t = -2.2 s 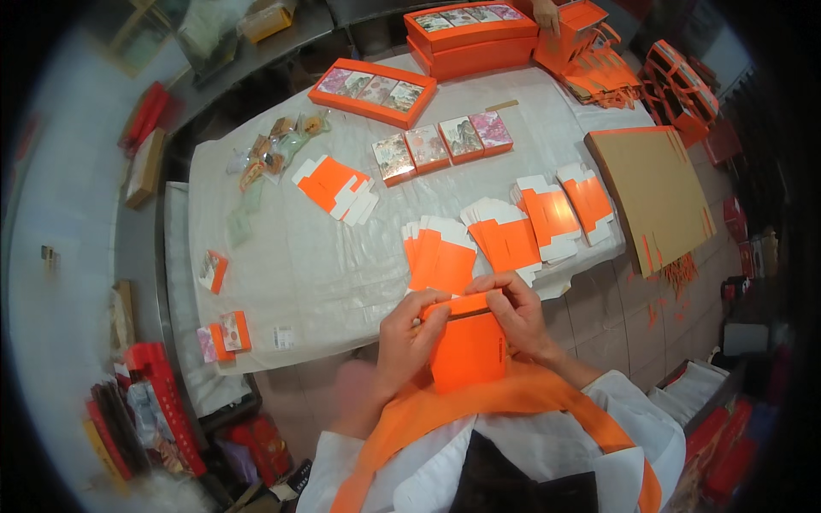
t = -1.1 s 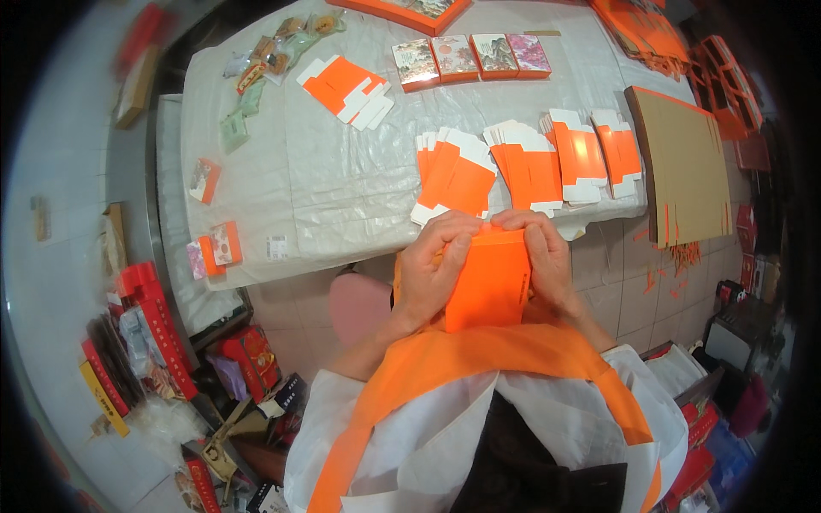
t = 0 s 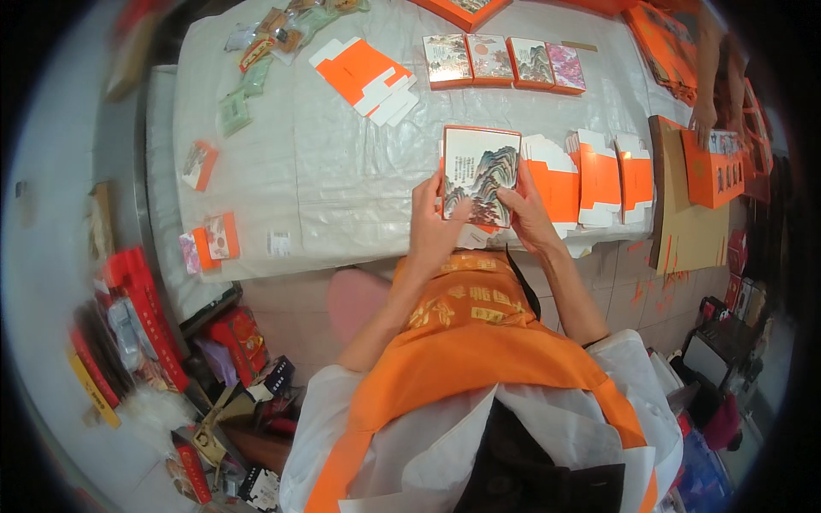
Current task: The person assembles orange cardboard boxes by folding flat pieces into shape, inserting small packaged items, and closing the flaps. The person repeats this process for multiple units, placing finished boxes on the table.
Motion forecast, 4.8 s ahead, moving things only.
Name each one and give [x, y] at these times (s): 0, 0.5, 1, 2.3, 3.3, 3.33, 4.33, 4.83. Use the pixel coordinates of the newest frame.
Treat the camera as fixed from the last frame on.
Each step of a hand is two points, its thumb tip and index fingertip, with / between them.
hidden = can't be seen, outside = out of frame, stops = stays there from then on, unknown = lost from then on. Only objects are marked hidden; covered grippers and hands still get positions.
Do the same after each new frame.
orange box with dark mountain print: [480, 177] [447, 129] [492, 60] [537, 60] stops
orange box with pink blossom print: [554, 190] [554, 190] [554, 190] [554, 190] [554, 192] [555, 191] [568, 223] [570, 261]
left hand: [473, 208]/[425, 167] [435, 146]/[426, 137] [384, 172]/[390, 173] [464, 213]/[455, 197] [531, 208]/[522, 201] [530, 207]/[521, 199] [537, 216]/[536, 212] [535, 268]/[511, 216]
right hand: [499, 190]/[506, 153] [478, 150]/[473, 142] [517, 82]/[511, 84] [477, 222]/[488, 193] [533, 222]/[547, 202] [534, 222]/[547, 202] [560, 250]/[547, 233] [590, 299]/[594, 263]

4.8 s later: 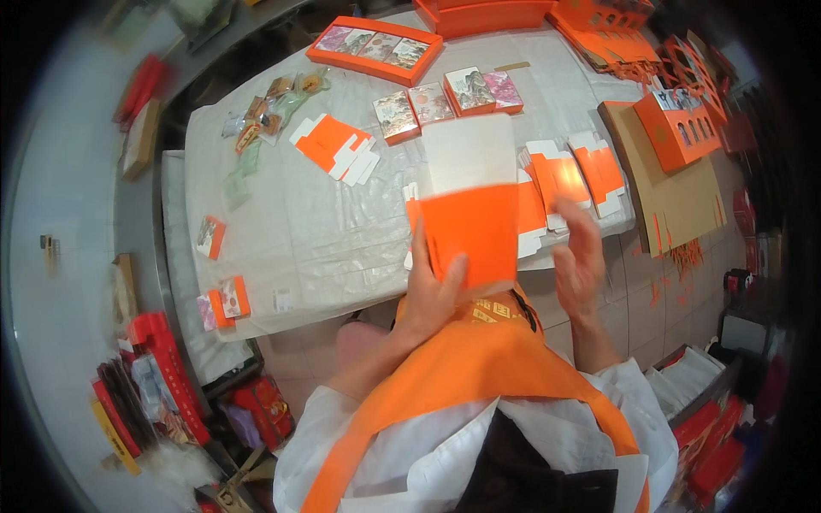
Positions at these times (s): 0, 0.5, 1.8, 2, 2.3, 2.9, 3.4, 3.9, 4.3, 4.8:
orange box with pink blossom print: [471, 231] [485, 296] [502, 309] [503, 307] [501, 307] [481, 304] [386, 280] [270, 222] [270, 229] [311, 180]
mooncake in clear wrapper with black label: [269, 124] [269, 124] [269, 124] [269, 124] [269, 124] [269, 124] [269, 124] [269, 124] [273, 124] [339, 129]
left hand: [461, 256]/[434, 220] [456, 286]/[451, 248] [481, 283]/[481, 257] [473, 269]/[482, 250] [474, 264]/[491, 249] [458, 268]/[469, 256] [395, 251]/[390, 246] [266, 237]/[272, 241] [265, 251]/[276, 256] [299, 204]/[304, 206]
right hand: [526, 270]/[518, 236] [516, 261]/[512, 257] [533, 278]/[532, 261] [538, 269]/[530, 252] [537, 258]/[520, 251] [526, 264]/[501, 251] [436, 250]/[421, 248] [295, 133]/[303, 120] [282, 115]/[289, 115] [374, 129]/[377, 127]

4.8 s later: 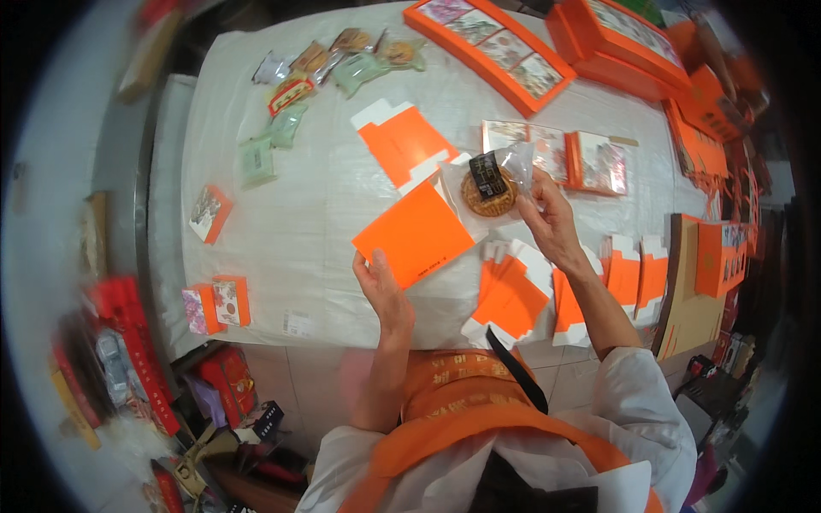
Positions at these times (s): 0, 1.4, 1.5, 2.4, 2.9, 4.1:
orange box with pink blossom print: [413, 236] [590, 292] [581, 282] [579, 421] [583, 425] [577, 415]
left hand: [377, 253]/[372, 244] [575, 331]/[562, 290] [572, 334]/[557, 294] [588, 395]/[597, 372] [590, 410]/[590, 403] [593, 399]/[603, 382]
right hand: [521, 200]/[526, 197] [674, 352]/[678, 328] [676, 357]/[682, 332] [626, 411]/[624, 399] [634, 409]/[626, 404] [625, 387]/[619, 383]

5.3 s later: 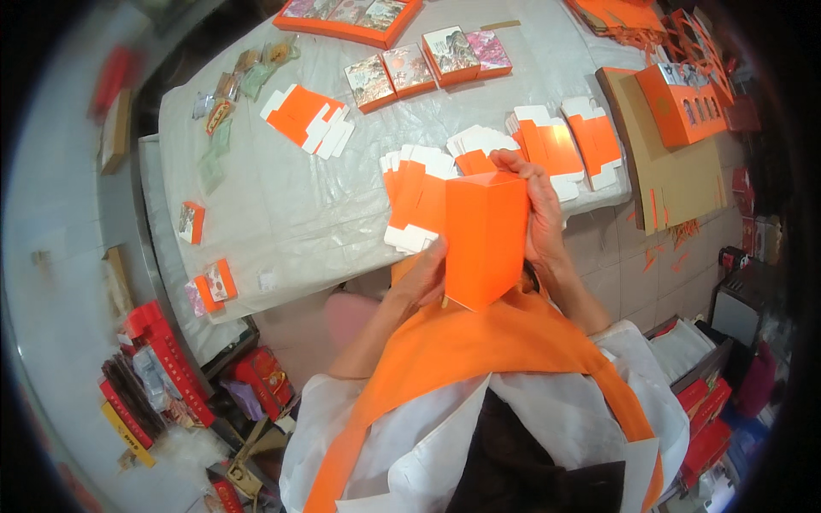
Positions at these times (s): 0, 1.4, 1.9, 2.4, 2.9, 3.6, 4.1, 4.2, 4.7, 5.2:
orange box with pink blossom print: [485, 239] [488, 44] stops
orange box with golden landscape print: [549, 149] [549, 149] [545, 151] [563, 129] [514, 183] [461, 264] [472, 288] [477, 289] [492, 291] [500, 288]
left hand: [455, 233]/[460, 207] [456, 223]/[451, 221] [541, 170]/[533, 165] [539, 132]/[543, 149] [502, 168]/[493, 157] [448, 261]/[413, 192] [426, 244]/[421, 221] [431, 246]/[421, 221] [466, 259]/[457, 233] [463, 245]/[473, 227]
right hand: [529, 179]/[517, 176] [530, 72]/[530, 63] [552, 184]/[559, 161] [576, 181]/[569, 178] [507, 196]/[505, 179] [501, 216]/[480, 192] [509, 239]/[539, 161] [513, 245]/[535, 164] [525, 247]/[519, 227] [537, 224]/[510, 223]

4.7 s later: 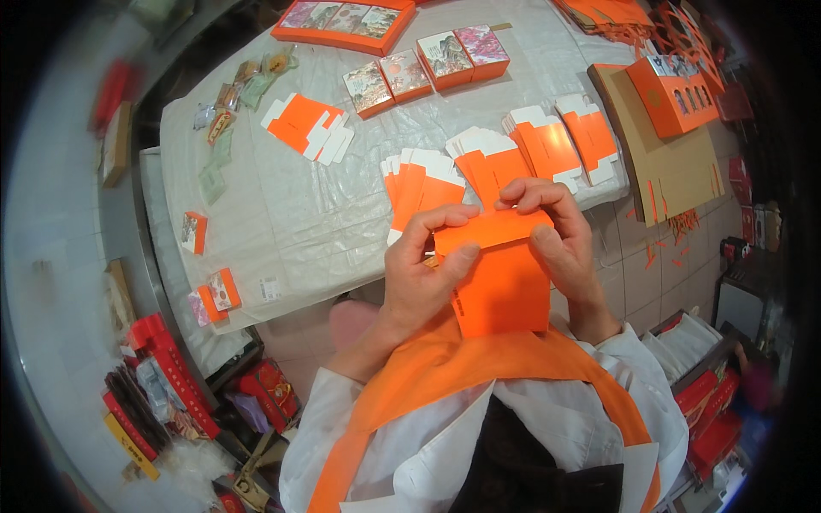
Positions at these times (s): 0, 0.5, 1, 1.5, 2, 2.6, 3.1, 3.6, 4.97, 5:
orange box with golden landscape print: [499, 274] [507, 272] [485, 253] [270, 220] [265, 232] [270, 205] [349, 221] [490, 254] [492, 291] [492, 291]
pale green snack packet: [254, 88] [254, 88] [254, 88] [254, 88] [257, 96] [268, 161] [333, 185] hidden hidden hidden
left hand: [471, 245]/[461, 220] [468, 232]/[477, 214] [474, 236]/[452, 211] [253, 240]/[267, 228] [255, 249]/[267, 243] [255, 225]/[259, 227] [316, 238]/[320, 225] [455, 274]/[434, 248] [467, 255]/[467, 240] [466, 254]/[467, 239]
right hand: [529, 230]/[521, 210] [538, 208]/[512, 209] [491, 198]/[480, 198] [331, 113]/[326, 102] [275, 90]/[256, 83] [315, 159]/[273, 147] [392, 187]/[351, 172] [504, 204]/[490, 192] [515, 234]/[503, 225] [515, 234]/[502, 227]

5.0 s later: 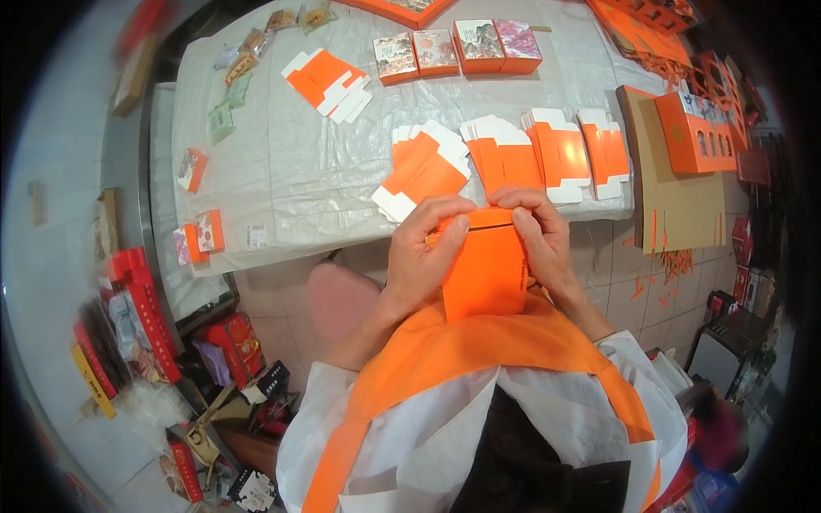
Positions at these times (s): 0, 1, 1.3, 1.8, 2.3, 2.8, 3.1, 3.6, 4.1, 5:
orange box with golden landscape print: [484, 264] [518, 216] [474, 165] [427, 119] [389, 52] stops
small stack of flat orange box blanks: [326, 85] [326, 85] [326, 85] [326, 85] [326, 85] [326, 85] [326, 85] [326, 85] [326, 85] [319, 41]
left hand: [462, 224]/[466, 209] [522, 230]/[513, 201] [458, 174]/[449, 166] [421, 146]/[412, 140] [383, 71]/[379, 72] [381, 133]/[378, 130] [402, 190]/[403, 187] [484, 203]/[485, 200] [398, 161]/[388, 157] [314, 84]/[308, 77]
right hand: [517, 214]/[504, 204] [501, 157]/[491, 153] [521, 142]/[496, 139] [460, 142]/[460, 139] [461, 139]/[456, 139] [506, 168]/[514, 163] [592, 172]/[610, 164] [590, 171]/[599, 164] [592, 176]/[604, 164] [586, 154]/[601, 142]

